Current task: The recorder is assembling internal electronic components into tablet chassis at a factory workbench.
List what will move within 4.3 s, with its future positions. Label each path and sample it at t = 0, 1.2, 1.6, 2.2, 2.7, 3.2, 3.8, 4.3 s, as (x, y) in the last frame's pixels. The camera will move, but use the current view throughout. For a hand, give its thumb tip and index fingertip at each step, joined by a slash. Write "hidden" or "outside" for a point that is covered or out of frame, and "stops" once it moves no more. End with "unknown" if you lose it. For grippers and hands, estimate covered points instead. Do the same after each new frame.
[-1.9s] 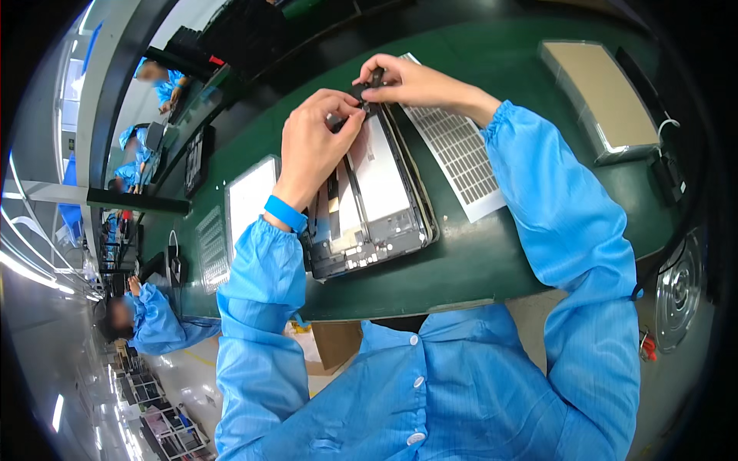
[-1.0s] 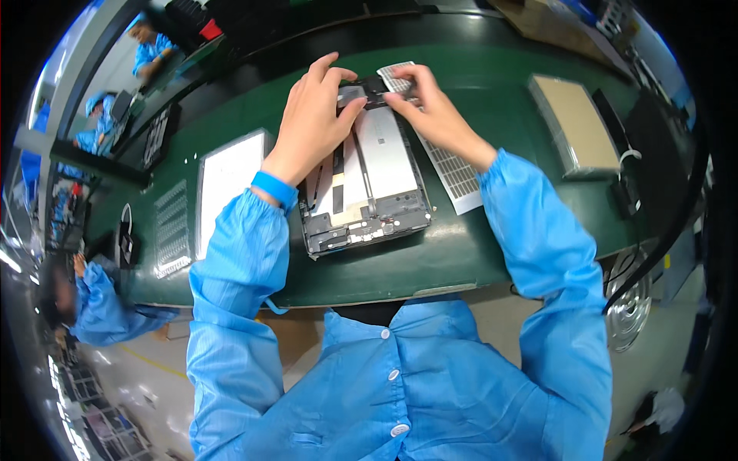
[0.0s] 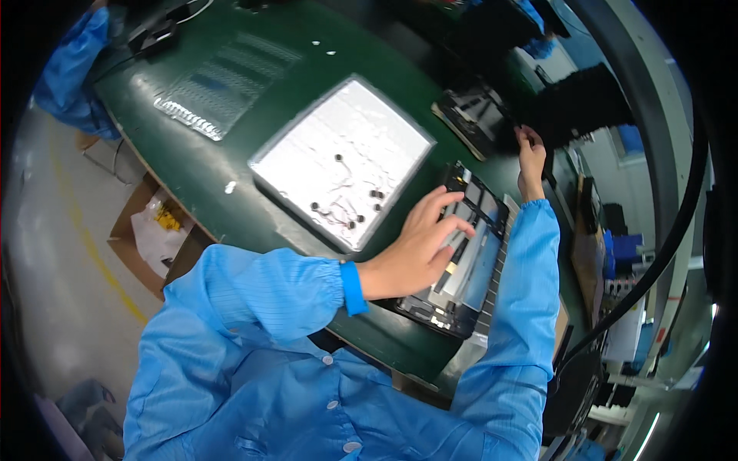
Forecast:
open tablet chassis: (479, 118) (341, 10) stops
black tweezers: hidden (497, 318) (499, 325) (499, 326) (528, 330) (506, 331) (546, 269) (499, 172)
white sheet of gray adhesive strips: (498, 271) (493, 273) (500, 273) (501, 275) (505, 284) (495, 286) stops
left hand: (444, 248)/(470, 236) (459, 330)/(490, 304) (477, 321)/(486, 312) (474, 324)/(494, 305) (466, 346)/(488, 339) (460, 349)/(476, 337) (471, 269)/(487, 257) (444, 179)/(458, 164)
right hand: (523, 129)/(524, 124) (472, 329)/(491, 309) (475, 331)/(491, 319) (480, 326)/(491, 317) (532, 326)/(522, 311) (502, 328)/(499, 323) (546, 262)/(532, 255) (497, 164)/(487, 169)

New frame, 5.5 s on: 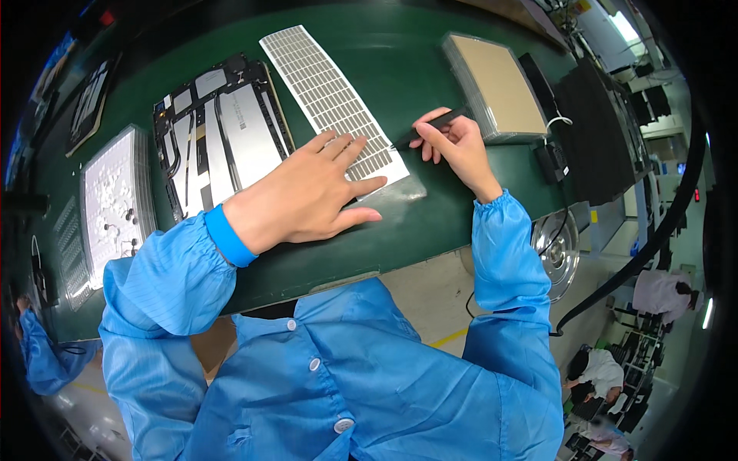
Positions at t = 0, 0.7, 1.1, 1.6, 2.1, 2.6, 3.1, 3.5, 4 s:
black tweezers: (427, 128) (308, 33) (257, 34) (260, 29) (169, 105) (109, 195) (105, 187) (107, 196) (108, 175)
left hand: (374, 217)/(382, 177) (225, 117)/(232, 104) (208, 100)/(211, 77) (217, 100)/(229, 77) (112, 238)/(102, 217) (103, 255)/(98, 249) (116, 215)/(111, 212) (118, 222)/(117, 219) (110, 220)/(106, 217)
right hand: (420, 127)/(417, 126) (295, 29)/(291, 38) (242, 34)/(249, 46) (243, 35)/(249, 35) (165, 88)/(162, 82) (120, 210)/(109, 207) (116, 205)/(102, 200) (117, 207)/(106, 208) (107, 202)/(101, 184)

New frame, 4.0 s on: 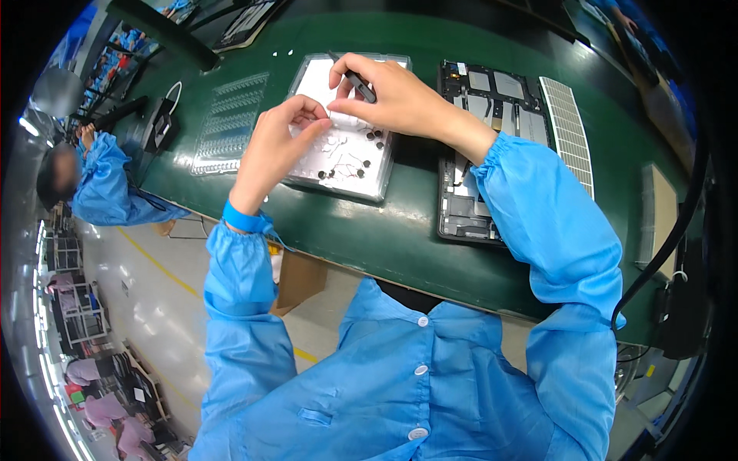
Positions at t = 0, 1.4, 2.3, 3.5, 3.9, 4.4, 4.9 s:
black tweezers: (356, 83) (358, 74) (354, 70) (517, 76) (527, 74) (531, 79) (561, 149)
small round black wired component: (327, 113) (332, 108) (331, 107) (513, 87) (513, 89) (513, 93) hidden
left hand: (327, 123)/(322, 117) (333, 115)/(324, 108) (326, 120)/(322, 107) (520, 95)/(511, 90) (514, 97)/(507, 92) (515, 94)/(505, 90) (481, 126)/(469, 80)
right hand: (340, 105)/(341, 84) (334, 96)/(333, 83) (335, 91)/(334, 77) (513, 90)/(518, 68) (518, 83)/(518, 66) (513, 91)/(520, 70) (541, 155)/(553, 142)

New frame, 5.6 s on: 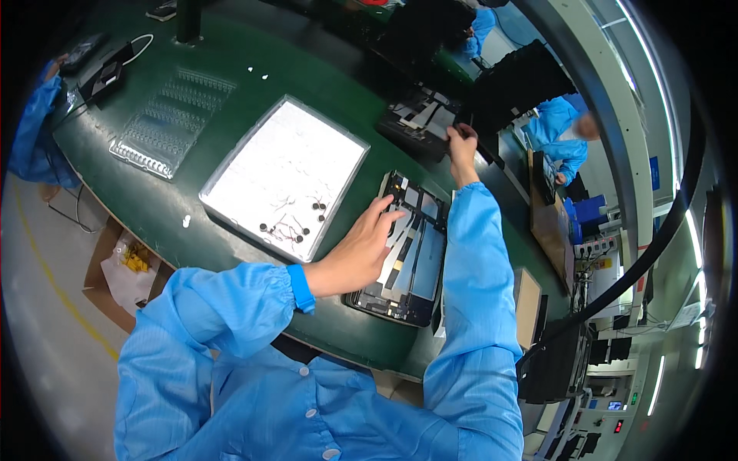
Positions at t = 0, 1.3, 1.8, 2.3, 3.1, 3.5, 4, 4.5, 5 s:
open tablet chassis: (424, 121) (303, 44) stops
open tablet chassis: (404, 254) (404, 254) (380, 241) (398, 287) (391, 287) (394, 292) stops
black tweezers: (470, 124) (479, 308) (494, 294) (433, 208) (502, 268) (475, 308) (486, 295) (453, 228) (464, 227)
left hand: (387, 249)/(404, 214) (420, 336)/(441, 327) (399, 180)/(406, 170) (381, 237)/(396, 210) (381, 231)/(395, 227) (430, 341)/(439, 326) (429, 320)/(442, 309) (412, 240)/(417, 236) (416, 250)/(427, 243)
right hand: (446, 126)/(459, 123) (474, 303)/(466, 303) (502, 288)/(486, 282) (428, 202)/(422, 205) (492, 263)/(491, 259) (474, 305)/(471, 303) (488, 289)/(479, 287) (452, 221)/(443, 222) (458, 222)/(451, 220)

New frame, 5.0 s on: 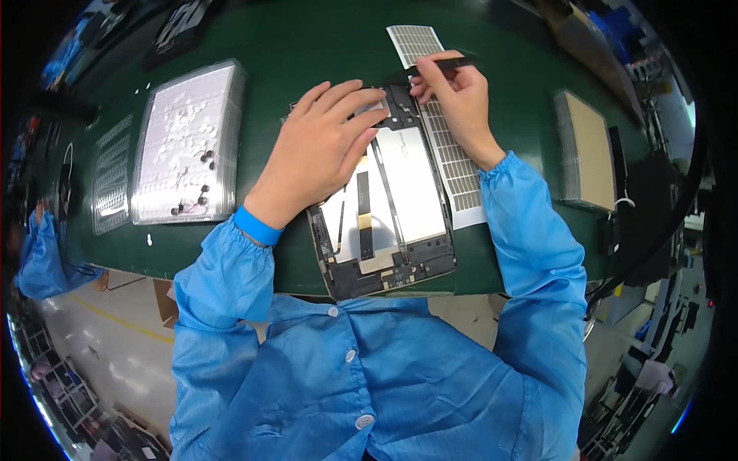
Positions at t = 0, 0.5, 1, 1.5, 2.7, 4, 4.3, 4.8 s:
black tweezers: (436, 66) (301, 96) (175, 163) (191, 101) hidden (430, 92) (424, 85) (417, 88)
small round black wired component: hidden hidden hidden (177, 152) (240, 28) (391, 116) stops
left hand: (367, 128)/(382, 111) (367, 209)/(362, 191) (221, 255)/(212, 260) (178, 164)/(167, 161) (228, 50)/(229, 38) (387, 122)/(377, 119) (389, 119)/(383, 114) (386, 125)/(380, 117)
right hand: (418, 63)/(415, 65) (281, 89)/(267, 81) (193, 175)/(177, 177) (173, 136)/(180, 109) (253, 27)/(268, 14) (396, 112)/(412, 88) (394, 108)/(405, 83) (389, 113)/(396, 82)

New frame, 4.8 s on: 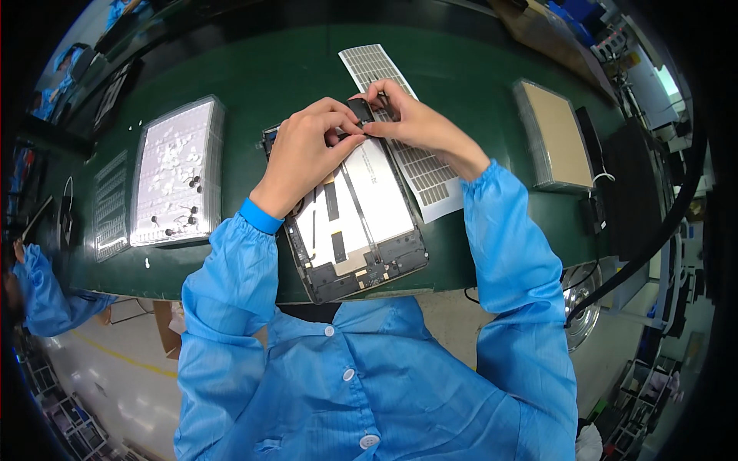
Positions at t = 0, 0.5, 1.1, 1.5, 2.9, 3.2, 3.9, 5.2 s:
black tweezers: (384, 101) (364, 92) (371, 100) (394, 110) (463, 109) (449, 105) (431, 73) hidden
white sheet of gray adhesive strips: (406, 138) (406, 138) (406, 138) (406, 138) (433, 124) (423, 119) (406, 124) hidden
left hand: (359, 138)/(353, 132) (352, 135)/(348, 129) (350, 139)/(345, 132) (351, 133)/(344, 123) (351, 285)/(338, 228) (223, 339)/(225, 314) (148, 237)/(138, 217) (157, 255)/(138, 226)
right hand: (361, 128)/(365, 99) (361, 130)/(352, 99) (356, 134)/(350, 102) (377, 134)/(374, 103) (445, 112)/(443, 102) (431, 112)/(435, 96) (420, 74)/(405, 62) outside

